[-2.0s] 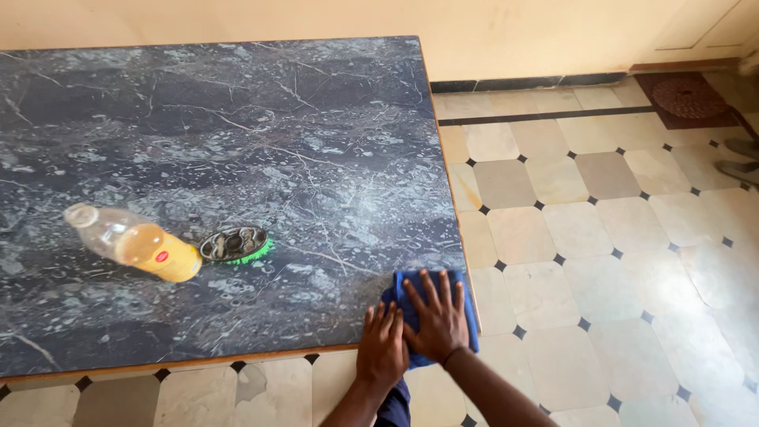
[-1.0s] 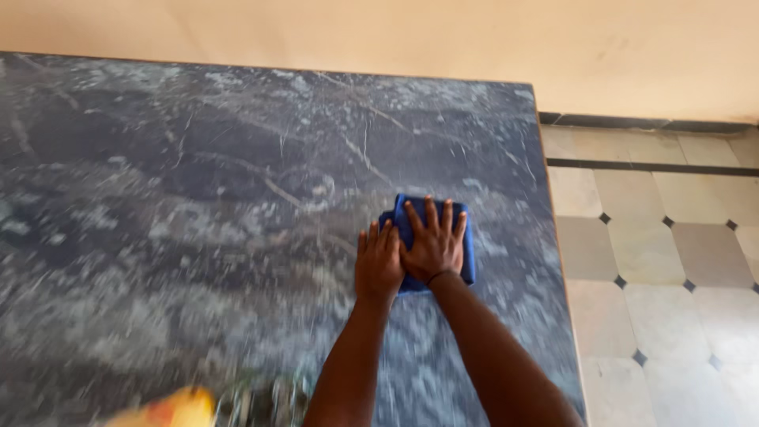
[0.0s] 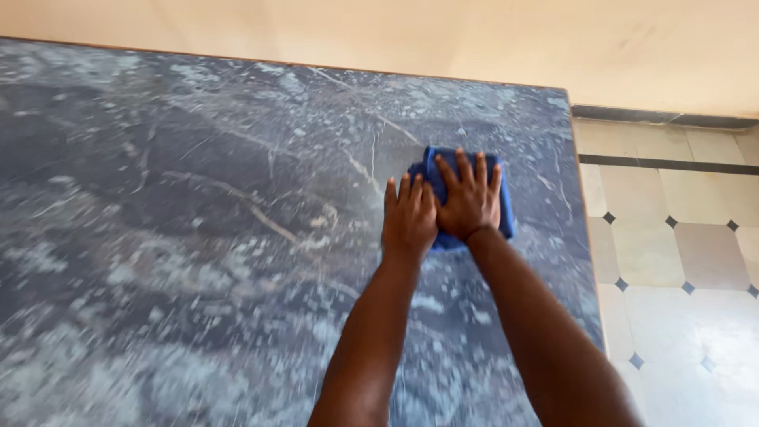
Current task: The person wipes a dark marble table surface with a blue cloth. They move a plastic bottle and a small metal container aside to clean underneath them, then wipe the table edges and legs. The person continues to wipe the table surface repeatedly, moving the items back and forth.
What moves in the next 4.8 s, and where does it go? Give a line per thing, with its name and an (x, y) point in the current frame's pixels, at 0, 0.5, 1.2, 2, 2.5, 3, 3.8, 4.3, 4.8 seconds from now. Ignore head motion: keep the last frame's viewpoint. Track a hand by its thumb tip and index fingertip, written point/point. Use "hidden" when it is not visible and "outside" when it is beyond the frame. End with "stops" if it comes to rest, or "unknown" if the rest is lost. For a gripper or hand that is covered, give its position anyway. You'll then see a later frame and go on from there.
blue cloth: (463, 198) outside outside outside (400, 410) outside (379, 164) (385, 103) (388, 242)
left hand: (431, 198)/(424, 182) outside outside outside outside outside (361, 149)/(356, 149) (372, 87)/(363, 90) (378, 236)/(367, 215)
right hand: (428, 189)/(439, 156) outside outside outside/(379, 368) (351, 408)/(373, 347) outside (363, 165)/(370, 125) (370, 105)/(375, 66) (371, 237)/(376, 199)

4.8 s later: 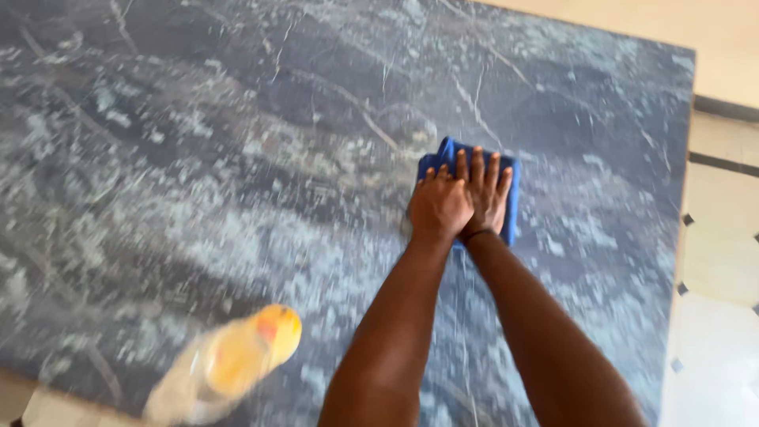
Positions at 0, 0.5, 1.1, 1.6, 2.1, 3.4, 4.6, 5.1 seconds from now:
blue cloth: (468, 195) outside outside outside outside outside (390, 191) (436, 56)
plastic bottle with yellow label: (231, 362) (231, 362) (231, 362) (246, 344) outside outside stops
left hand: (463, 185)/(455, 163) outside/(360, 413) (273, 364)/(207, 346) (285, 353)/(223, 326) outside (321, 424)/(327, 406) (300, 186)/(286, 164) (306, 168)/(288, 144)
right hand: (449, 189)/(463, 150) outside/(375, 390) outside/(350, 414) outside/(350, 390) outside/(350, 375) (322, 425)/(343, 379) (372, 182)/(399, 152) (418, 41)/(445, 19)

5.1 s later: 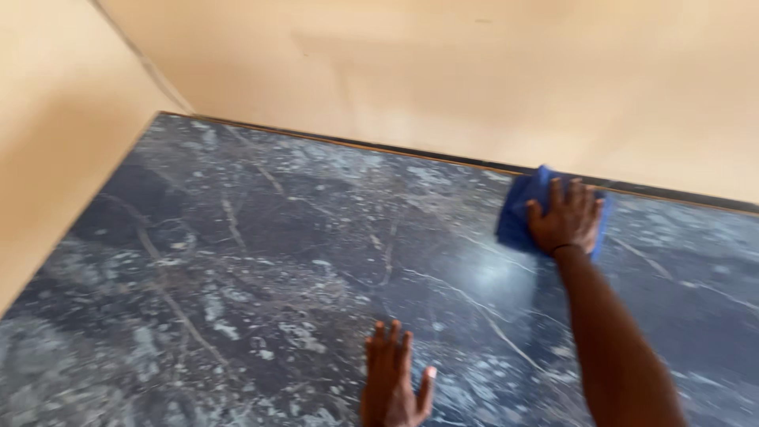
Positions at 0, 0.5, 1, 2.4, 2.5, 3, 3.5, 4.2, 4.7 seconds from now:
blue cloth: (554, 213) (434, 261) (546, 260) outside outside outside outside outside (291, 310)
left hand: (430, 366)/(402, 329) (428, 364)/(399, 328) (420, 352)/(400, 320) outside outside outside outside outside (250, 318)/(247, 292)
right hand: (532, 200)/(559, 175) (409, 256)/(422, 220) (519, 247)/(547, 220) outside outside outside outside outside/(254, 426) (273, 303)/(297, 269)

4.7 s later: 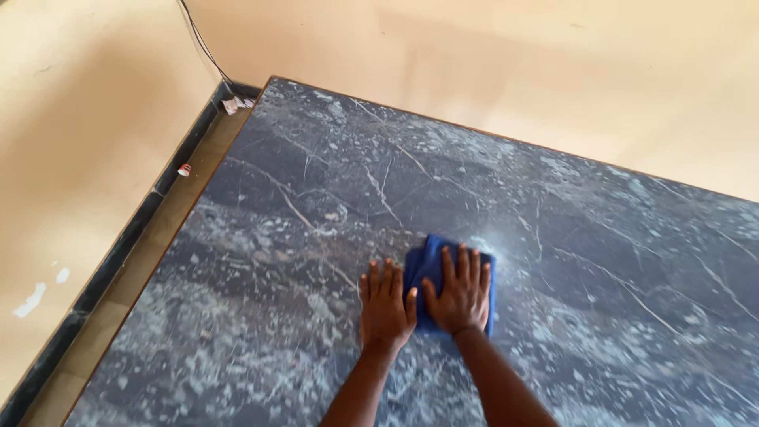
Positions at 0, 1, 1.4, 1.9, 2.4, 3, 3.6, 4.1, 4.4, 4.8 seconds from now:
blue cloth: (449, 286) (501, 182) (536, 317) outside outside outside outside outside (112, 420) outside
left hand: (414, 293)/(399, 269) (415, 269)/(397, 252) (423, 298)/(403, 272) outside outside outside outside outside/(124, 418) (122, 425)/(109, 382) outside/(89, 391)
right hand: (427, 279)/(450, 247) (477, 173)/(499, 148) (510, 301)/(539, 272) outside outside outside outside outside/(145, 412) (122, 420)/(127, 378) outside/(106, 388)

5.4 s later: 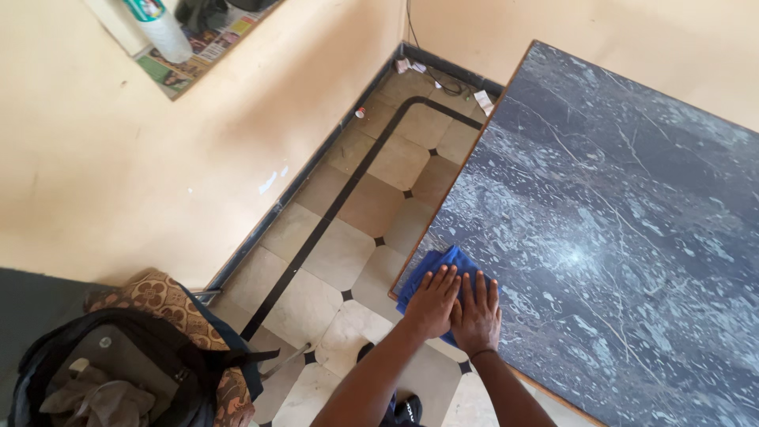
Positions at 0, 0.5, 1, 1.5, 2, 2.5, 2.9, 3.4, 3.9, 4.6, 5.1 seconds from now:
blue cloth: (445, 294) (445, 285) (447, 270) (449, 266) (443, 274) (449, 256) (439, 273) (435, 304) (441, 281) (485, 197) (489, 195)
left hand: (452, 303)/(456, 275) (420, 302)/(433, 284) (424, 283)/(433, 272) (428, 276)/(442, 265) (416, 286)/(422, 284) (426, 264)/(426, 269) (415, 289)/(419, 284) (426, 294)/(422, 293) (437, 258)/(435, 254) (487, 176)/(483, 177) (488, 171)/(483, 173)
right hand: (455, 301)/(466, 275) (437, 284)/(455, 261) (437, 272)/(454, 247) (441, 260)/(460, 236) (428, 271)/(447, 245) (436, 252)/(451, 226) (426, 271)/(441, 246) (424, 310)/(434, 280) (431, 283)/(445, 254) (474, 196)/(491, 177) (478, 197)/(493, 172)

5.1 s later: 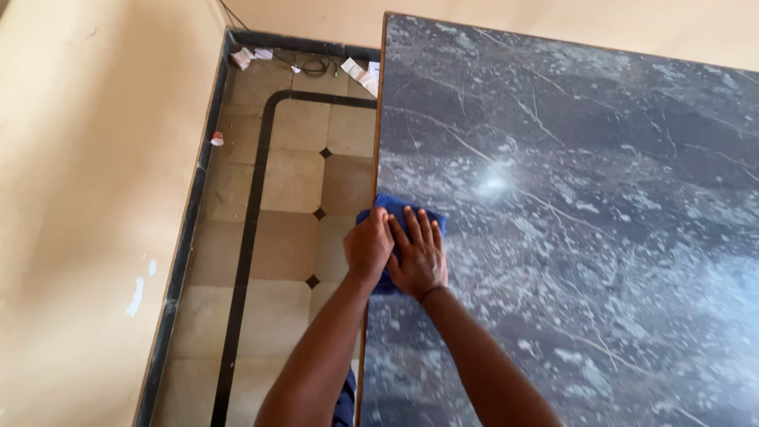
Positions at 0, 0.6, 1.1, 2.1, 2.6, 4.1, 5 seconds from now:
blue cloth: (401, 243) (444, 415) (445, 412) (396, 284) (394, 206) (413, 85) (416, 84)
left hand: (387, 214)/(382, 217) (430, 389)/(425, 382) (428, 414)/(424, 389) (382, 276)/(390, 259) (383, 194)/(390, 186) (407, 86)/(409, 91) (409, 86)/(422, 91)
right hand: (391, 253)/(393, 216) outside/(441, 392) outside/(436, 392) (376, 289)/(396, 255) (375, 206)/(396, 175) (392, 76)/(423, 65) (407, 64)/(430, 62)

